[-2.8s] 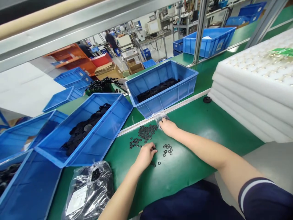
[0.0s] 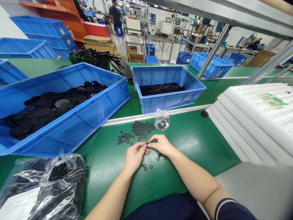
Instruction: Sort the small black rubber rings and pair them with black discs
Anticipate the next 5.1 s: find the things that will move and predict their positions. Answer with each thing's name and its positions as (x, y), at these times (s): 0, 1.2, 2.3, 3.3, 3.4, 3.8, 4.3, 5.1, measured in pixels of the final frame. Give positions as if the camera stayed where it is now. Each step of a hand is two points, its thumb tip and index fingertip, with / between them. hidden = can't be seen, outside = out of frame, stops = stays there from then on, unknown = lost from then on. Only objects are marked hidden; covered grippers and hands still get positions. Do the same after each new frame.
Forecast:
small black rubber ring: hidden hidden (178, 178) (148, 144) (148, 143) (138, 140) hidden hidden
left hand: (148, 145)/(148, 145) (160, 152)/(161, 150) (179, 178)/(179, 179) (149, 145)/(149, 143) (149, 145)/(149, 144) (138, 141)/(138, 140) (159, 155)/(161, 155) (149, 145)/(150, 144)
right hand: (147, 145)/(148, 144) (156, 135)/(156, 134) (157, 136)/(157, 134) (148, 145)/(150, 143) (149, 145)/(150, 143) (156, 135)/(156, 134) (156, 135)/(157, 134) (148, 145)/(150, 144)

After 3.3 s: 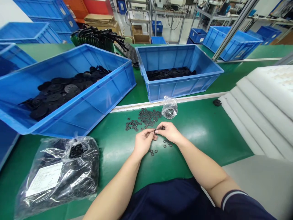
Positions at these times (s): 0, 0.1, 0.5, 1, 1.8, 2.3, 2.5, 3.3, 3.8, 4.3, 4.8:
small black rubber ring: (155, 131) (155, 130) (145, 127) hidden hidden hidden hidden hidden hidden hidden hidden
small black rubber ring: hidden hidden hidden hidden (154, 131) (145, 128) hidden hidden hidden hidden hidden
left hand: (156, 132)/(156, 131) (156, 132)/(156, 131) (145, 128)/(145, 127) (166, 142)/(168, 143) (156, 132)/(156, 131) (144, 130)/(145, 128) (151, 133)/(150, 130) (152, 130)/(152, 130) (155, 132)/(155, 132) (151, 130)/(150, 130) (162, 138)/(163, 134)
right hand: (155, 132)/(157, 130) (155, 132)/(157, 130) (163, 123)/(163, 121) (163, 123)/(164, 122) (155, 132)/(157, 131) (162, 124)/(162, 122) (163, 123)/(162, 121) (155, 132)/(155, 131) (155, 133)/(156, 131) (162, 124)/(162, 123) (166, 121)/(165, 119)

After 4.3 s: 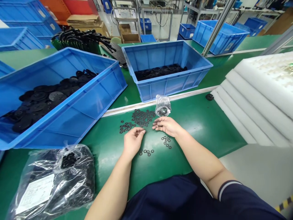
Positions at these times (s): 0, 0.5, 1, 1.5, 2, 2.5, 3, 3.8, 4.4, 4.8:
small black rubber ring: hidden hidden (155, 134) (148, 131) (144, 130) hidden hidden hidden hidden hidden
small black rubber ring: hidden hidden hidden hidden hidden hidden hidden (149, 132) (141, 128) hidden
left hand: (145, 131)/(145, 131) (157, 137)/(158, 133) (155, 135)/(157, 136) (149, 132)/(149, 132) (144, 131)/(144, 132) (173, 158)/(177, 143) (160, 144)/(162, 143) (150, 133)/(150, 131) (142, 130)/(142, 130) (150, 135)/(149, 132)
right hand: (155, 124)/(156, 122) (159, 120)/(159, 118) (155, 123)/(156, 122) (149, 132)/(151, 131) (156, 125)/(156, 122) (159, 117)/(159, 117) (158, 120)/(158, 120) (149, 133)/(152, 131) (157, 123)/(157, 121) (158, 121)/(157, 119)

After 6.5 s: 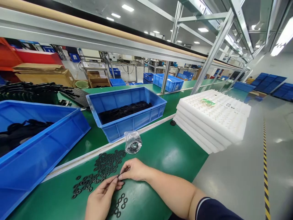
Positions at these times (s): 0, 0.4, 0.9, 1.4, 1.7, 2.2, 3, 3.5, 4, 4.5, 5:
small black rubber ring: (118, 177) (120, 179) (119, 181) (109, 181) (87, 187) hidden hidden hidden hidden hidden hidden
left hand: (120, 179)/(120, 177) (120, 182)/(119, 178) (119, 183)/(121, 181) (109, 181)/(108, 180) (89, 187)/(89, 187) (80, 190)/(82, 189) (116, 183)/(116, 184) (116, 181)/(118, 179) (118, 182)/(120, 180) (119, 182)/(121, 180) (118, 182)/(118, 182)
right hand: (116, 182)/(121, 175) (119, 180)/(122, 176) (120, 181)/(122, 178) (123, 173)/(124, 169) (126, 165)/(126, 162) (125, 167)/(127, 163) (121, 173)/(123, 171) (116, 182)/(119, 178) (118, 180)/(121, 179) (118, 180)/(121, 176) (118, 181)/(120, 174)

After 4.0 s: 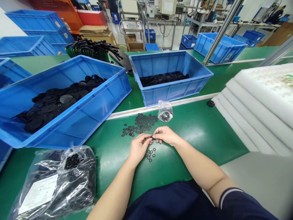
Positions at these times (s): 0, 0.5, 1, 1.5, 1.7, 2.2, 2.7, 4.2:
left hand: (152, 138)/(153, 137) (152, 138)/(154, 137) (153, 138)/(152, 138) (150, 139)/(150, 140) (149, 139)/(150, 141) (157, 151)/(156, 148) (151, 150)/(153, 150) (137, 135)/(138, 135)
right hand: (152, 137)/(154, 137) (152, 136)/(154, 135) (152, 138)/(153, 133) (155, 130)/(156, 127) (155, 129)/(156, 128) (155, 129)/(157, 128) (155, 130)/(157, 129) (166, 121)/(164, 118)

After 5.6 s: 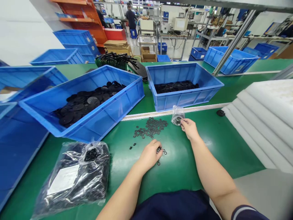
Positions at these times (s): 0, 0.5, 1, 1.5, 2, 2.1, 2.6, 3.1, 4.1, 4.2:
small black rubber ring: hidden hidden hidden (160, 149) (157, 136) (158, 135) (161, 136) (158, 137) (161, 138) (161, 137)
left hand: (161, 150)/(162, 149) (146, 149)/(130, 138) (156, 144)/(155, 138) (159, 150)/(160, 151) (157, 137)/(157, 137) (158, 137)/(158, 136) (161, 139)/(161, 138) stops

